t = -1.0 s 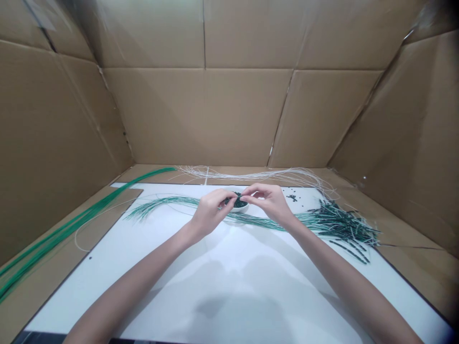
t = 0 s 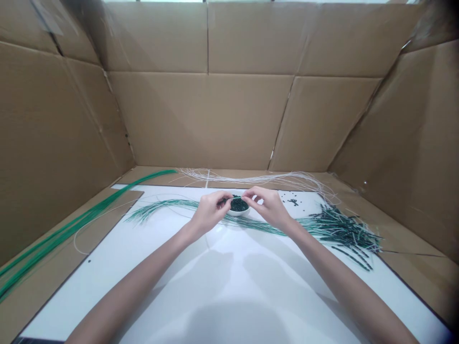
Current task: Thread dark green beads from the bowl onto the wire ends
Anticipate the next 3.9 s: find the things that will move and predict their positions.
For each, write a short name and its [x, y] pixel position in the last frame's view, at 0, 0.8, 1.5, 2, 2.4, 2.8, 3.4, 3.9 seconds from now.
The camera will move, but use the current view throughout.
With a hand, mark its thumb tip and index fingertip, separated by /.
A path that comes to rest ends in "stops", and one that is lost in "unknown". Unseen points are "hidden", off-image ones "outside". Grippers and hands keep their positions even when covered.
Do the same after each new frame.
thin white wire with dark green beads: [235, 197] [221, 197] [235, 196] stops
left hand: [228, 202]/[234, 201] [221, 198]/[223, 201] [233, 198]/[233, 200] [232, 199]/[234, 201] stops
right hand: [245, 198]/[243, 200] [235, 202]/[231, 205] [243, 197]/[238, 195] [244, 196]/[240, 195] [244, 197]/[240, 196] [244, 197]/[240, 196] [244, 198]/[240, 198] [241, 200]/[239, 200]

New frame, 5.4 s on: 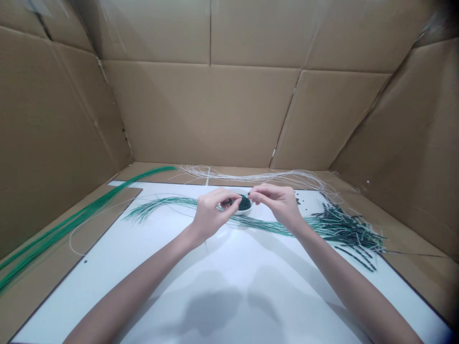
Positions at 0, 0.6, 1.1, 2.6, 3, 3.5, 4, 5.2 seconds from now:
thin white wire with dark green beads: [242, 197] [242, 196] [242, 197] [241, 193] [239, 190] [239, 188] [232, 189] [241, 189]
left hand: [239, 201]/[241, 202] [238, 201]/[241, 203] [238, 201]/[240, 203] [237, 202]/[241, 195] [229, 195]/[234, 187] [213, 193]/[221, 187] [210, 204]/[212, 203] [211, 188]/[212, 186]
right hand: [252, 195]/[251, 199] [251, 197]/[249, 199] [249, 200]/[245, 200] [254, 191]/[250, 195] [255, 190]/[251, 193] [264, 183]/[260, 187] [264, 181]/[261, 184] [291, 194]/[287, 192]

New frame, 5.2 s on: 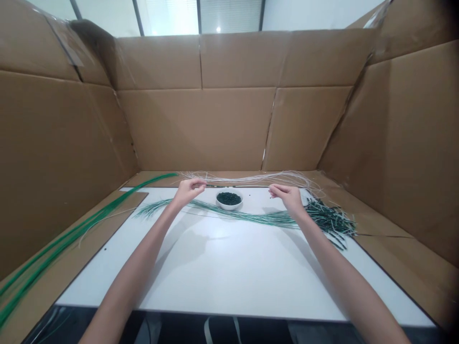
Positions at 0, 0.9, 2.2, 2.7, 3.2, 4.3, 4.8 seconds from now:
left hand: [205, 186]/[206, 186] [215, 196]/[215, 195] [223, 195]/[222, 194] [219, 198]/[221, 197] [218, 199]/[228, 194] [217, 194]/[221, 186] [235, 190]/[233, 192]
right hand: [270, 188]/[268, 188] [276, 190]/[276, 189] [276, 190]/[275, 190] [276, 190]/[275, 189] [276, 190]/[275, 190] [235, 188]/[232, 192] [235, 191]/[235, 188]

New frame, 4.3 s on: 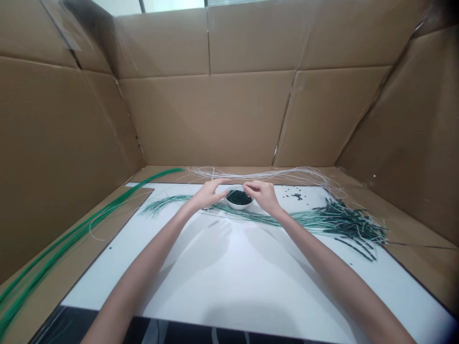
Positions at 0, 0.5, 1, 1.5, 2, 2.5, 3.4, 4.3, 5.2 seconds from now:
thin white wire with dark green beads: [237, 185] [243, 186] [247, 184] stops
left hand: [226, 193]/[230, 183] [246, 189]/[244, 191] [245, 186]/[244, 189] [246, 187]/[244, 190] [246, 189]/[246, 191] [246, 189]/[246, 191] [246, 189]/[246, 191] [245, 192]/[246, 195] [243, 191]/[245, 194]
right hand: [246, 187]/[243, 191] [247, 190]/[246, 186] [253, 188]/[253, 184] [254, 188]/[254, 185] [254, 188]/[255, 185] [254, 189]/[253, 185] [254, 190]/[255, 185] [254, 191]/[253, 190] [254, 190]/[252, 189]

